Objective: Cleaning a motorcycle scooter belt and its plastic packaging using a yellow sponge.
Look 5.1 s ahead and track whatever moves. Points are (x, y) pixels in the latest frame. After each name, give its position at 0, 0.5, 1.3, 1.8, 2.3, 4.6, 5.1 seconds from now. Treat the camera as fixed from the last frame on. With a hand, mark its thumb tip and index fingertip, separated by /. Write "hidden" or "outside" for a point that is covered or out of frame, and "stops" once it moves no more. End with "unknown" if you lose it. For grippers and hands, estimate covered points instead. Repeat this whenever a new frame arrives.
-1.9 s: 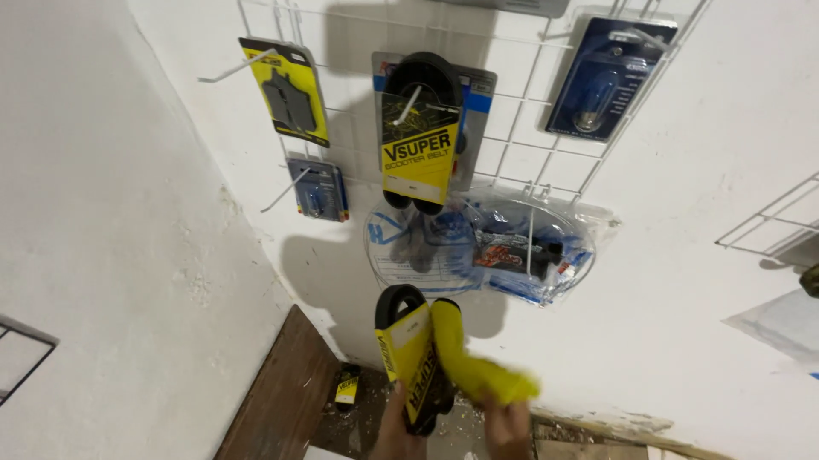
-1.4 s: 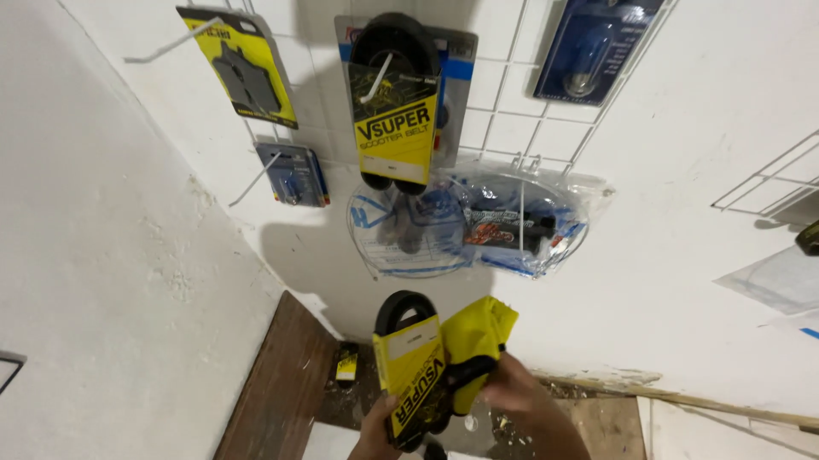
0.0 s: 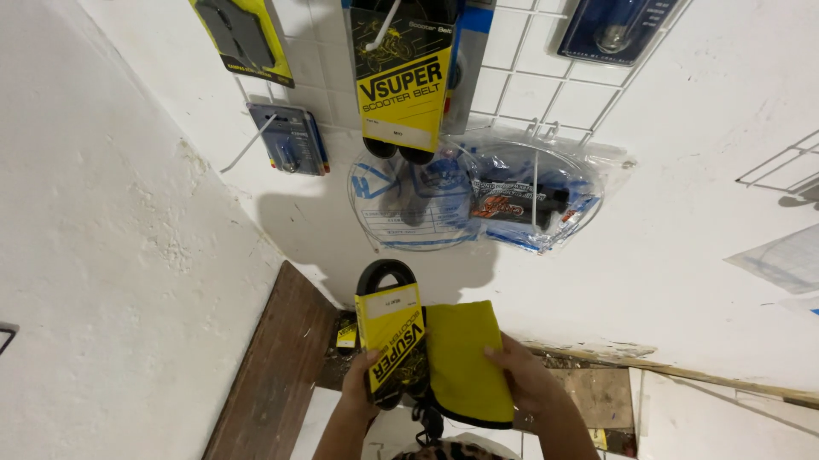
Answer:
black scooter belt in yellow sleeve: (394, 335) (344, 325) (422, 375) (424, 352) (431, 348) hidden hidden
yellow sponge cloth with black edge: (468, 363) (479, 359) (485, 396) (474, 344) (472, 354) (442, 314) (431, 306)
left hand: (375, 356)/(396, 344) (316, 353)/(338, 339) (389, 395)/(437, 372) (392, 383)/(426, 344) (400, 360)/(423, 359) unknown
right hand: (487, 350)/(475, 338) (491, 375)/(504, 383) (478, 377)/(486, 375) (518, 330)/(445, 344) (457, 364)/(450, 338) (422, 321)/(433, 304) (428, 375)/(419, 298)

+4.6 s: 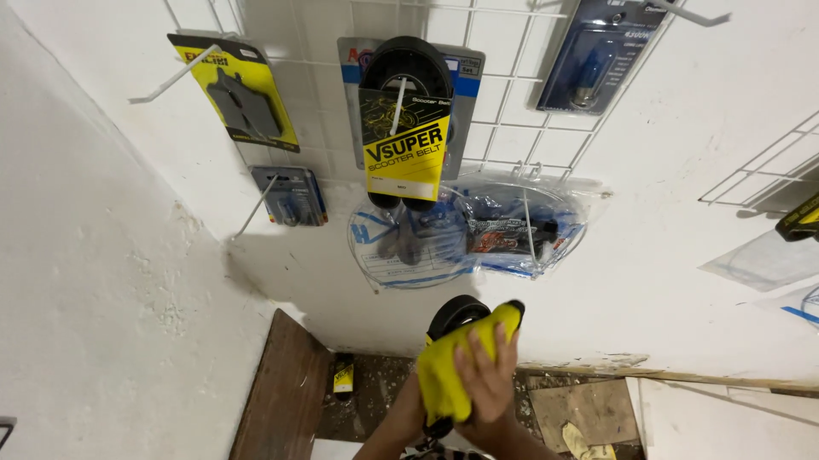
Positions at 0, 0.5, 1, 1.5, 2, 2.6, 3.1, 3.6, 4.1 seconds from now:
black scooter belt in yellow sleeve: hidden hidden (443, 358) (437, 376) (440, 354) (436, 368) (425, 342) (430, 356) (433, 353)
yellow sponge cloth with black edge: (463, 360) (455, 357) (446, 375) (462, 354) (445, 365) (457, 350) (429, 368) (449, 349) (452, 343)
right hand: (443, 370)/(454, 352) (464, 430)/(440, 349) (421, 406)/(422, 370) (447, 371)/(453, 351) (429, 393)/(425, 358) (439, 377)/(444, 349) (419, 400)/(419, 383) (440, 379)/(437, 353) (444, 371)/(440, 341)

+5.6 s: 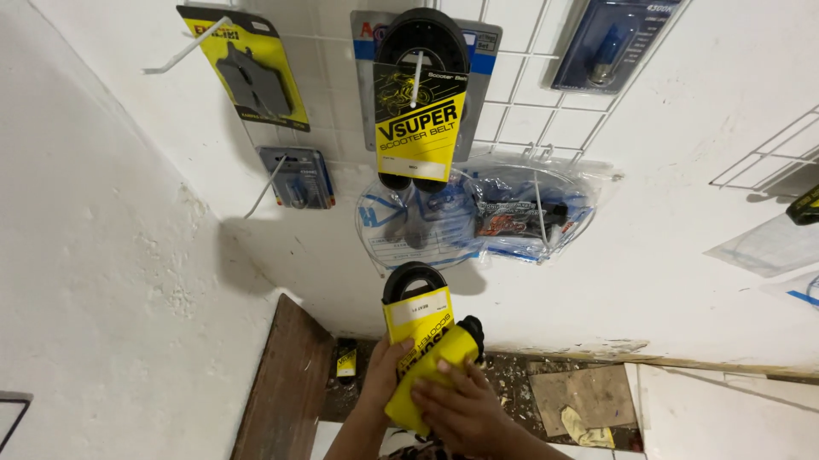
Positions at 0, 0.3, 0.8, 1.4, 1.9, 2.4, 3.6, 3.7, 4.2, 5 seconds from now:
black scooter belt in yellow sleeve: (421, 335) (418, 335) (416, 331) (409, 330) (409, 331) (400, 330) (398, 337) (399, 336) (406, 341) (428, 349)
yellow sponge cloth with black edge: (434, 373) (437, 375) (449, 356) (447, 365) (437, 355) (430, 349) (461, 343) (461, 342) (462, 355) (504, 342)
left hand: (406, 347)/(413, 332) (393, 332)/(411, 331) (390, 334)/(412, 331) (382, 343)/(400, 327) (394, 353)/(409, 334) (417, 382)/(401, 331) (401, 356)/(397, 336) (400, 356)/(400, 337) (414, 359)/(405, 341) (395, 349)/(419, 348)
right hand: (426, 405)/(417, 384) (432, 410)/(420, 388) (443, 377)/(441, 360) (412, 408)/(436, 357) (422, 396)/(429, 364) (440, 378)/(424, 347) (476, 348)/(493, 306) (478, 343)/(486, 309) (476, 354)/(466, 341) (495, 351)/(502, 321)

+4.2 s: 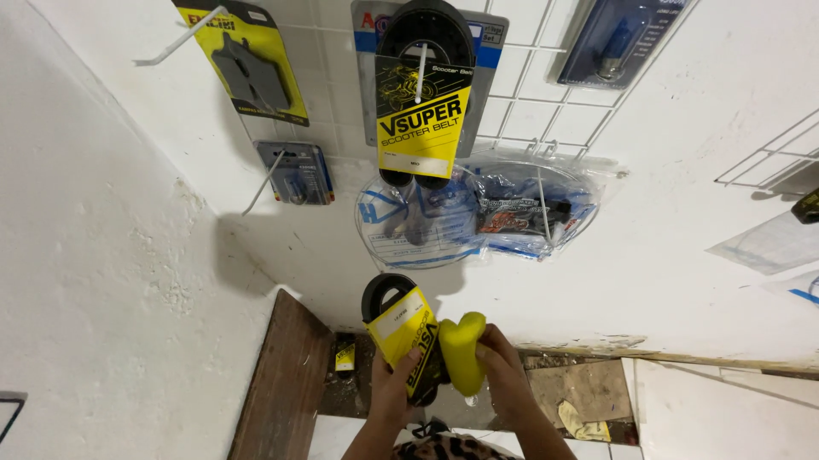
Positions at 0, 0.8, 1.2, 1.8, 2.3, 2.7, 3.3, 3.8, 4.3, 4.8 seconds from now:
black scooter belt in yellow sleeve: (406, 337) (427, 345) (436, 335) (424, 340) (406, 334) (408, 335) (429, 346) (437, 344) (442, 344) (444, 339)
yellow sponge cloth with black edge: (462, 351) (504, 339) (448, 362) (451, 346) (448, 347) (440, 343) (460, 339) (478, 331) (477, 329) (473, 322)
left hand: (413, 355)/(405, 337) (394, 345)/(418, 344) (404, 341)/(431, 342) (438, 364)/(426, 341) (432, 358)/(413, 335) (417, 356)/(411, 337) (414, 346)/(436, 340) (441, 356)/(448, 343) (409, 332)/(447, 342) (410, 330)/(443, 325)
right hand: (476, 350)/(466, 337) (495, 347)/(502, 318) (436, 381)/(450, 349) (458, 389)/(453, 330) (444, 374)/(439, 346) (432, 386)/(434, 347) (453, 363)/(469, 319) (450, 365)/(479, 295) (463, 333)/(475, 311) (462, 349)/(462, 316)

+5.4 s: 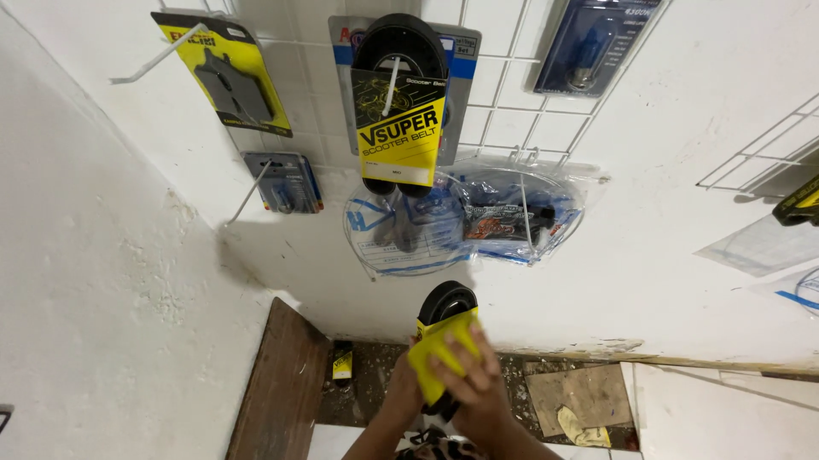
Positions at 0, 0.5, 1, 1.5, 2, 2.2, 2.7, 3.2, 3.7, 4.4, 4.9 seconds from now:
black scooter belt in yellow sleeve: (445, 348) (443, 358) (440, 362) (440, 360) (440, 358) (439, 357) (431, 353) (431, 359) (435, 355) (436, 360) (443, 352)
yellow sponge cloth with black edge: (445, 356) (460, 335) (455, 336) (456, 336) (456, 332) (456, 333) (448, 355) (480, 328) (422, 384) (431, 372) (485, 337)
left hand: (420, 351)/(436, 358) (419, 357)/(439, 370) (422, 356)/(438, 373) (417, 362)/(434, 374) (414, 355)/(435, 365) (415, 350)/(438, 362) (395, 344)/(426, 348) (391, 346)/(420, 342) (399, 354)/(429, 357) (402, 359)/(436, 358) (407, 348)/(433, 341)
right hand: (434, 375)/(436, 349) (426, 358)/(440, 343) (430, 360)/(440, 338) (433, 354)/(440, 345) (439, 350)/(448, 334) (427, 362)/(440, 342) (432, 373)/(438, 359) (447, 349)/(459, 331) (407, 410)/(400, 398) (408, 383)/(415, 373) (456, 361)/(466, 334)

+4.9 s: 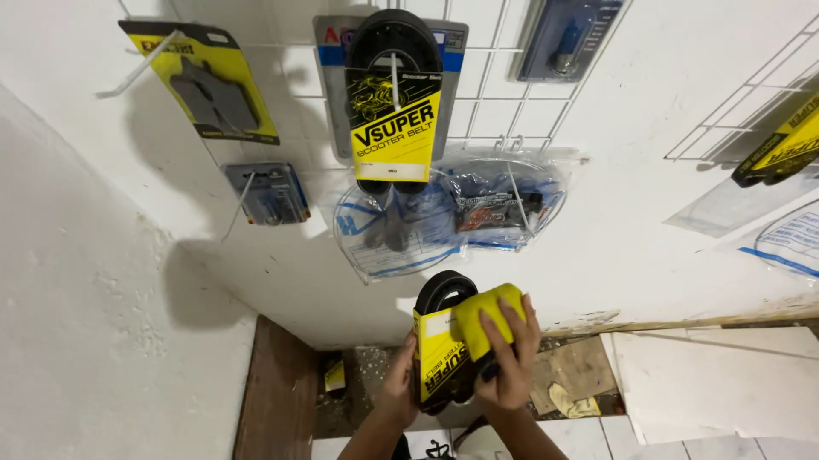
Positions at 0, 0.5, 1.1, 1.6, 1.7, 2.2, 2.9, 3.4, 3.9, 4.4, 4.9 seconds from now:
black scooter belt in yellow sleeve: (447, 345) (469, 322) (473, 323) (460, 317) (454, 318) (451, 324) (453, 323) (449, 322) (449, 320) (451, 320) (444, 323)
yellow sponge cloth with black edge: (490, 323) (474, 357) (522, 313) (484, 357) (468, 372) (503, 338) (512, 347) (479, 394) (501, 375) (511, 362) (489, 397)
left hand: (411, 347)/(435, 336) (430, 328)/(464, 335) (441, 332)/(468, 315) (426, 332)/(449, 316) (415, 329)/(453, 313) (411, 334)/(450, 323) (414, 335)/(451, 315) (417, 340)/(428, 317) (410, 336)/(446, 328) (461, 351)/(426, 322) (405, 342)/(436, 343)
right hand: (466, 350)/(472, 322) (459, 377)/(457, 367) (504, 344)/(510, 315) (460, 378)/(469, 364) (449, 385)/(459, 375) (466, 360)/(485, 342) (474, 369)/(493, 349) (464, 414)/(470, 397) (480, 394)/(490, 379) (490, 386)/(493, 368) (472, 412)/(478, 400)

